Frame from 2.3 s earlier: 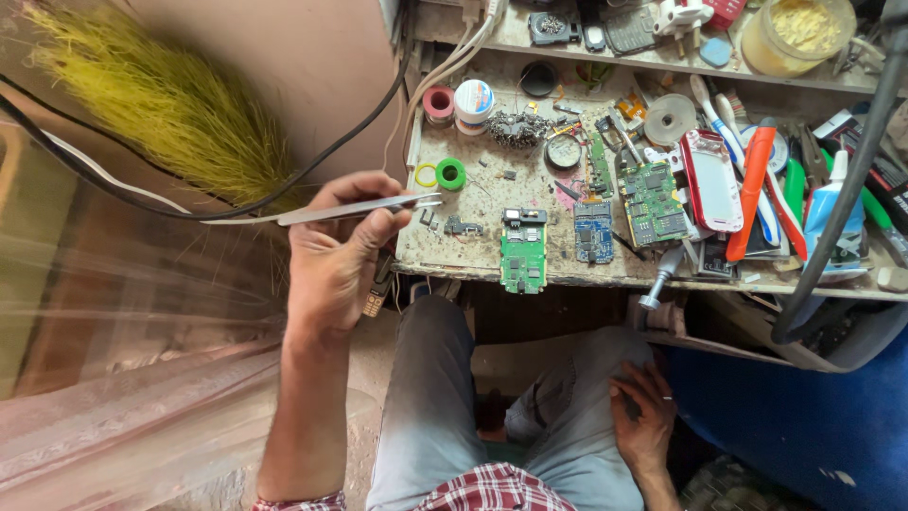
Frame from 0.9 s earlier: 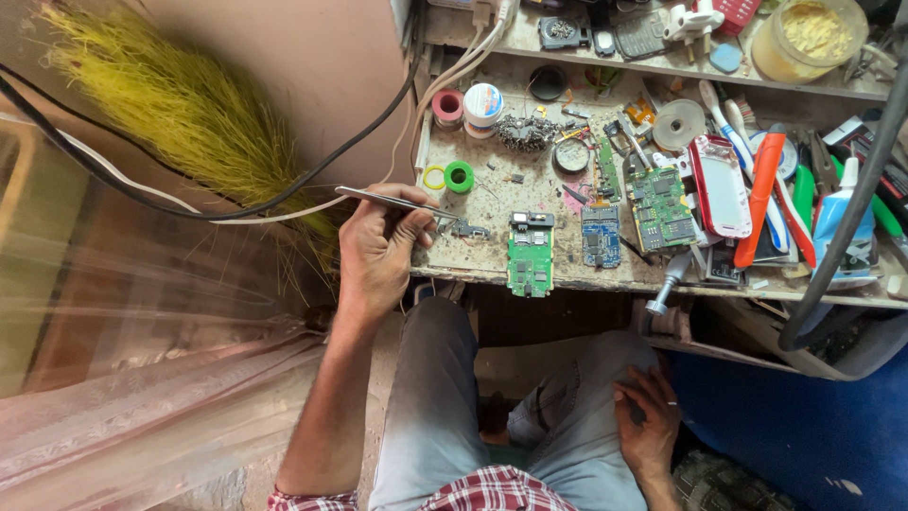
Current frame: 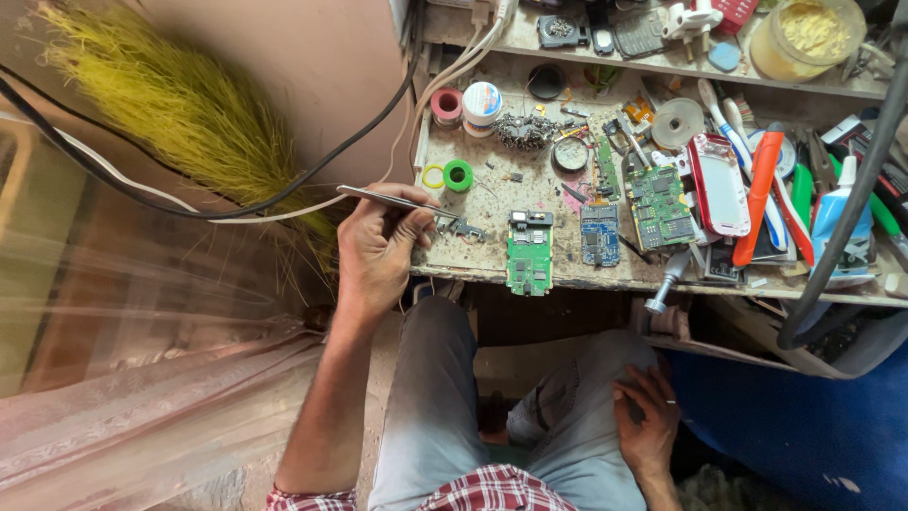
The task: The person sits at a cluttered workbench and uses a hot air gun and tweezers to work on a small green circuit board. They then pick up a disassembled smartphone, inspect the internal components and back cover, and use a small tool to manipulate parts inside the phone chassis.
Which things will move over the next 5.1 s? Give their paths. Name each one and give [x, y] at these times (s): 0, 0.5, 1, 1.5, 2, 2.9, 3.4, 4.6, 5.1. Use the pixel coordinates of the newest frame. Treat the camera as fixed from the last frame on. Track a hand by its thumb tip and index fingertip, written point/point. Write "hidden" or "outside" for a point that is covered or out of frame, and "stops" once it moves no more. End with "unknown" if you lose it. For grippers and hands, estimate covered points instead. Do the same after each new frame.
metal tweezers: [397, 202] [395, 202] [371, 202] [382, 199] [375, 207] [380, 209] [381, 216] [626, 322] [649, 336]
gray hot air gun: hidden hidden outside outside outside outside outside [653, 235] [682, 274]
left hand: [430, 212]/[426, 200] [427, 211]/[423, 201] [415, 211]/[410, 203] [422, 207]/[418, 196] [416, 214]/[410, 203] [419, 214]/[414, 203] [420, 220]/[415, 206] [684, 362]/[676, 353] [641, 363]/[671, 359]
right hand: [615, 394]/[616, 384] [616, 395]/[617, 385] [751, 432]/[735, 396] outside outside outside outside [636, 475]/[688, 487] [743, 385]/[773, 342]

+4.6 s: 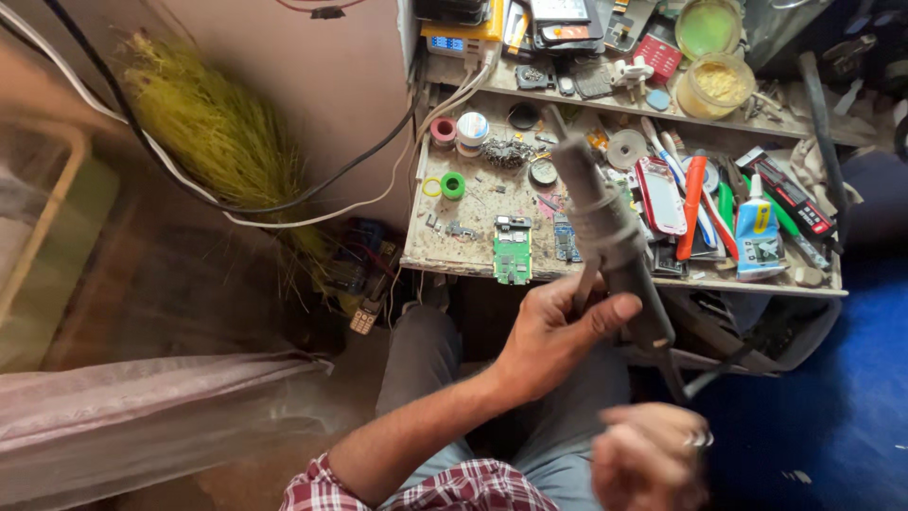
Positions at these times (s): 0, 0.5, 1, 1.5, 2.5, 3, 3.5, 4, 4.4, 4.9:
metal tweezers: [585, 288] [602, 296] [367, 213] [399, 208] stops
gray hot air gun: [613, 241] [639, 275] [596, 177] [548, 157] [541, 158] stops
left hand: [628, 312]/[625, 313] [595, 313]/[620, 316] [388, 217]/[386, 208] [418, 210]/[409, 205] stops
right hand: [599, 417]/[638, 416] [670, 323]/[693, 294] [610, 132]/[618, 138] [535, 107]/[557, 114] [530, 111]/[544, 116] stops

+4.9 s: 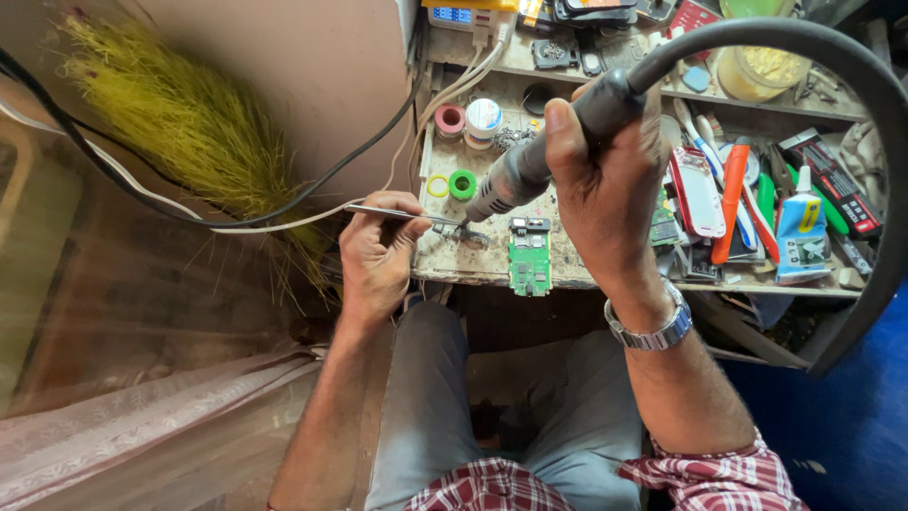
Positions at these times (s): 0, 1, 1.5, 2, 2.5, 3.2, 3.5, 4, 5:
metal tweezers: [403, 214] [404, 216] [406, 219] [405, 219] [404, 221] [404, 223] [401, 226] [459, 272] [463, 274]
gray hot air gun: [550, 150] [549, 148] [548, 147] [546, 150] [545, 151] [542, 152] [587, 150] [759, 229] [724, 223]
left hand: [428, 220]/[415, 213] [432, 222]/[417, 212] [432, 223]/[417, 213] [432, 224]/[417, 214] [433, 226]/[417, 216] [431, 227]/[416, 218] [428, 229]/[413, 221] [483, 281]/[472, 267] [483, 285]/[474, 271]
right hand: [556, 108]/[580, 118] [556, 107]/[576, 114] [553, 105]/[578, 112] [552, 107]/[575, 116] [549, 109]/[576, 115] [548, 112]/[575, 118] [604, 100]/[622, 102] outside/[855, 206] [807, 199]/[793, 188]

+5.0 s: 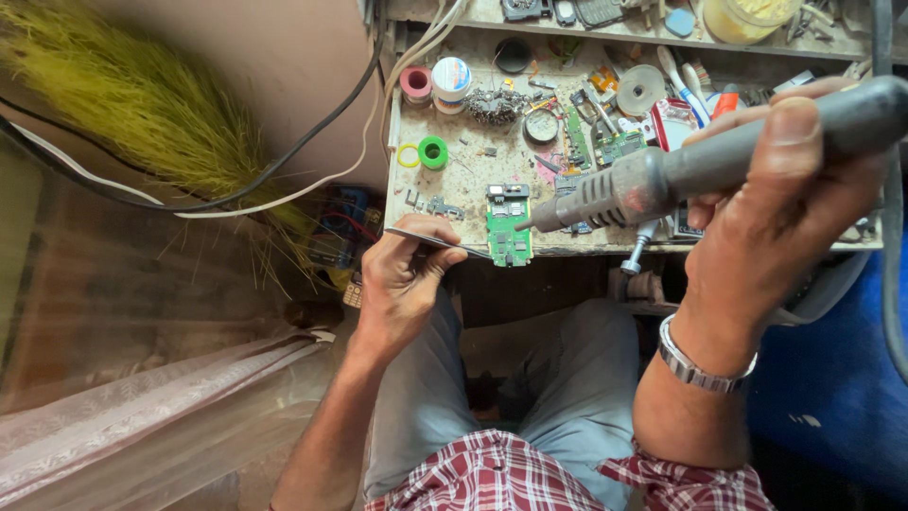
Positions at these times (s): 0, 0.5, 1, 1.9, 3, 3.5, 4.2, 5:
gray hot air gun: [702, 163] [618, 167] [596, 172] [590, 175] [590, 175] [589, 174] [589, 175] [866, 91]
right hand: [788, 125]/[777, 118] [647, 123]/[659, 121] [606, 124]/[628, 133] [599, 129]/[617, 143] [599, 128]/[619, 145] [600, 130]/[619, 141] [598, 124]/[618, 140] outside

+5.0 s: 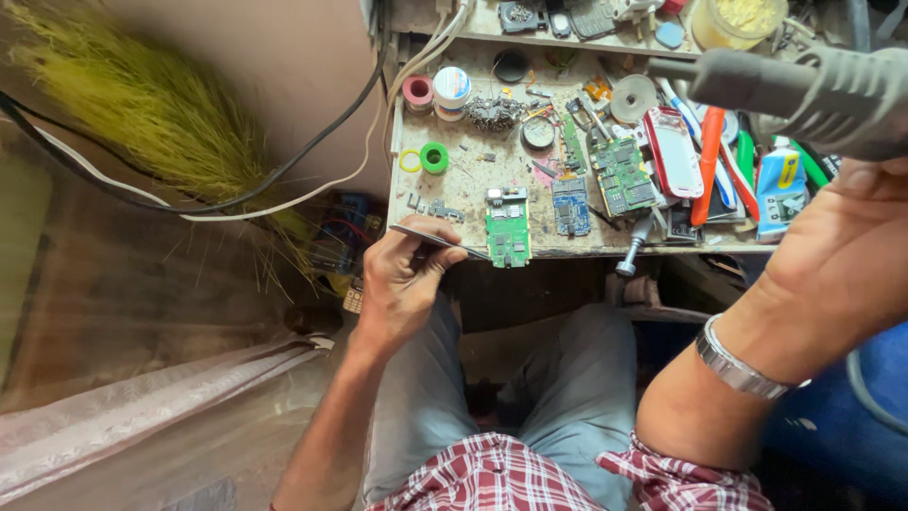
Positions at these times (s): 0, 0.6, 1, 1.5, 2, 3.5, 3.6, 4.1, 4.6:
gray hot air gun: [844, 102] [856, 80] [861, 65] [865, 60] hidden [855, 85] [854, 86] [849, 87] [847, 89]
right hand: outside/[901, 177] outside outside outside unknown

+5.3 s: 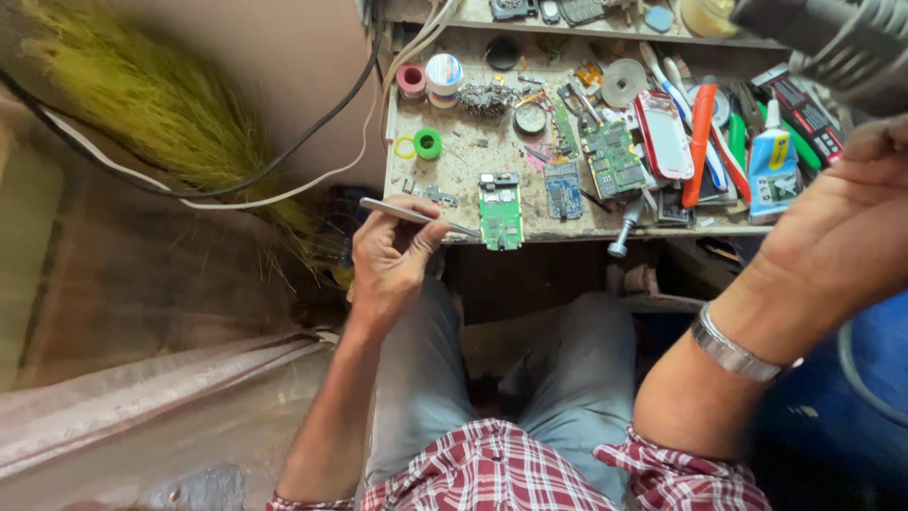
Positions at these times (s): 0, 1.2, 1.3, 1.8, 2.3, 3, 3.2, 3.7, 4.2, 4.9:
metal tweezers: [418, 217] [412, 212] [419, 221] [422, 229] [417, 228] [419, 225] [416, 224] [374, 291] [383, 323] [485, 189]
gray hot air gun: [851, 43] [883, 67] outside outside outside stops
small green circuit board: [499, 212] [499, 212] [499, 212] [499, 212] [499, 212] [499, 212] [499, 212] [499, 212] [510, 216] [579, 253]
left hand: [444, 224]/[436, 213] [432, 221]/[426, 211] [436, 222]/[428, 210] [439, 236]/[433, 223] [436, 236]/[430, 220] [435, 235]/[428, 218] [435, 232]/[428, 218] [393, 291]/[383, 279] [401, 325]/[394, 312] [488, 206]/[478, 162]
right hand: outside outside outside outside outside outside outside [553, 289]/[542, 277] [531, 252]/[515, 260] [602, 284]/[586, 285]

